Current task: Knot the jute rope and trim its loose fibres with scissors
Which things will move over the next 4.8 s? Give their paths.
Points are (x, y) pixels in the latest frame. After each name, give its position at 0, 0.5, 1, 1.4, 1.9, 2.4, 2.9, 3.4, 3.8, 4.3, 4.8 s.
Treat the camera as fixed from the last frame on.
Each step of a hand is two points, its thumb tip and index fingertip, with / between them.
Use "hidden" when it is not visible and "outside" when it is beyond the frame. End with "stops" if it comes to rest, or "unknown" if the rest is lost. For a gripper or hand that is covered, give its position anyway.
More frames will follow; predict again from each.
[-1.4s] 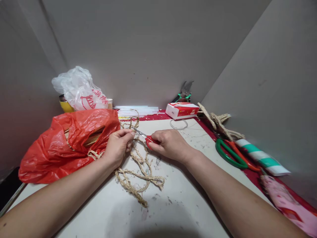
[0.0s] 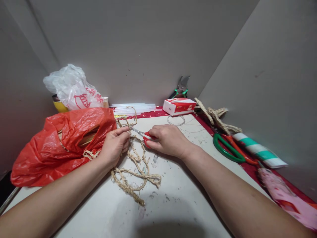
small red-handled scissors: (141, 134) (144, 133) (142, 134) (142, 135) (143, 134) (142, 135) (146, 130) (150, 121) (167, 106) (181, 99) (173, 103)
long twisted jute rope: (135, 162) (135, 163) (135, 162) (135, 162) (136, 163) (136, 162) (136, 162) (139, 165) (142, 160) (142, 160) (143, 163)
left hand: (134, 134)/(131, 131) (131, 135)/(131, 130) (131, 135)/(131, 131) (131, 135)/(130, 130) (132, 136)/(131, 132) (132, 138)/(131, 132) (132, 137)/(133, 131) (141, 145)/(146, 140) (143, 140)/(144, 136) (142, 139)/(144, 139) (143, 137)/(144, 138)
right hand: (147, 141)/(152, 141) (148, 140)/(153, 140) (148, 142)/(154, 143) (148, 143)/(155, 144) (149, 141)/(153, 141) (149, 143)/(154, 144) (149, 136)/(157, 142) (143, 125)/(145, 130) (158, 111)/(156, 118) (169, 104)/(171, 112) (164, 108)/(166, 116)

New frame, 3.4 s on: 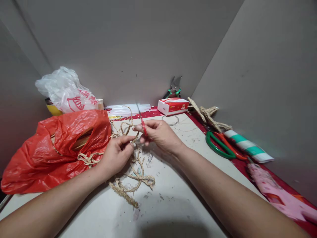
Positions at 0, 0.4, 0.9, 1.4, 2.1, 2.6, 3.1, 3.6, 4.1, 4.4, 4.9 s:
small red-handled scissors: (143, 122) (157, 107) (171, 100) (164, 104) (159, 106) (137, 132) (137, 132) (137, 131) (137, 132) (138, 130) (136, 132)
long twisted jute rope: (133, 167) (135, 161) (136, 161) (137, 164) (135, 165) (131, 165) stops
left hand: (135, 146)/(139, 141) (136, 141)/(138, 137) (135, 140)/(137, 140) (136, 138)/(138, 139) (133, 138)/(137, 135) (124, 134)/(124, 128) (125, 134)/(125, 130) (126, 133)/(127, 130) (124, 133)/(126, 126) (124, 132)/(126, 125) (124, 131)/(124, 131)
right hand: (135, 126)/(138, 131) (149, 112)/(148, 118) (160, 105)/(163, 113) (155, 109)/(158, 116) (150, 113)/(153, 119) (142, 140)/(150, 141) (142, 139)/(147, 141) stops

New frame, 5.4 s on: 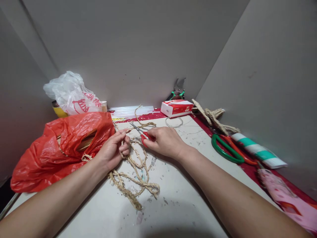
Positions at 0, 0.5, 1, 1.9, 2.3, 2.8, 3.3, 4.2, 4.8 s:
small red-handled scissors: (141, 133) (147, 122) (156, 114) (152, 118) (141, 136) stops
left hand: (127, 134)/(128, 132) (133, 139)/(133, 137) (140, 142)/(141, 142) (135, 137)/(140, 136) (131, 134)/(130, 136) (132, 135)/(130, 139) (132, 134)/(130, 137) (130, 134)/(130, 135) (130, 135)/(127, 140)
right hand: (145, 139)/(152, 143) (144, 131)/(148, 136) (148, 121)/(152, 128) (146, 125)/(156, 133) (147, 144)/(153, 144) (146, 145)/(154, 145) (147, 144)/(154, 148) (144, 142)/(152, 147) (144, 145)/(152, 144)

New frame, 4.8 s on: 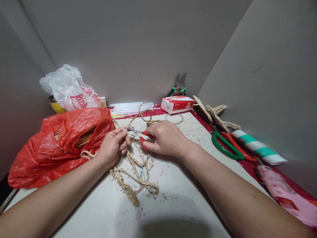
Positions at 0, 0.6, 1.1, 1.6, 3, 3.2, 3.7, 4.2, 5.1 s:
small red-handled scissors: (139, 134) (138, 133) (144, 118) (156, 110) (140, 128) (144, 126) (139, 131) (146, 118) (191, 87)
left hand: (130, 131)/(127, 136) (131, 130)/(129, 133) (132, 130)/(135, 130) (139, 136)/(142, 139) (130, 131)/(132, 126) (128, 129)/(131, 127) (127, 129)/(130, 130) (133, 131)/(135, 135) (127, 140)/(128, 137)
right hand: (144, 141)/(151, 141) (143, 141)/(151, 141) (140, 127)/(146, 136) (147, 115)/(152, 125) (146, 134)/(152, 137) (147, 132)/(153, 137) (145, 137)/(151, 139) (138, 125)/(141, 133) (180, 90)/(178, 99)

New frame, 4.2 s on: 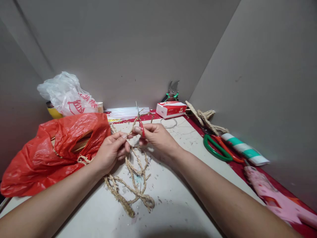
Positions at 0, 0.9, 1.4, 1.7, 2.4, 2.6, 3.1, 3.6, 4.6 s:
small red-handled scissors: (141, 123) (180, 96) (152, 110) (142, 119) (134, 136) stops
long twisted jute rope: (132, 171) (127, 170) (116, 168) (114, 182) (108, 183) stops
left hand: (129, 136)/(131, 140) (123, 145)/(124, 142) (134, 136)/(134, 129) (135, 141)/(135, 142) (122, 134)/(120, 132) (123, 135)/(121, 133) (124, 135)/(123, 134) (122, 136)/(123, 131) (120, 135)/(120, 131)
right hand: (134, 130)/(137, 138) (171, 98)/(170, 106) (145, 116)/(150, 127) (134, 126)/(142, 136) (140, 143)/(146, 144) (140, 143)/(146, 144) (140, 143)/(147, 147) (141, 142)/(149, 145) (140, 144)/(147, 147)

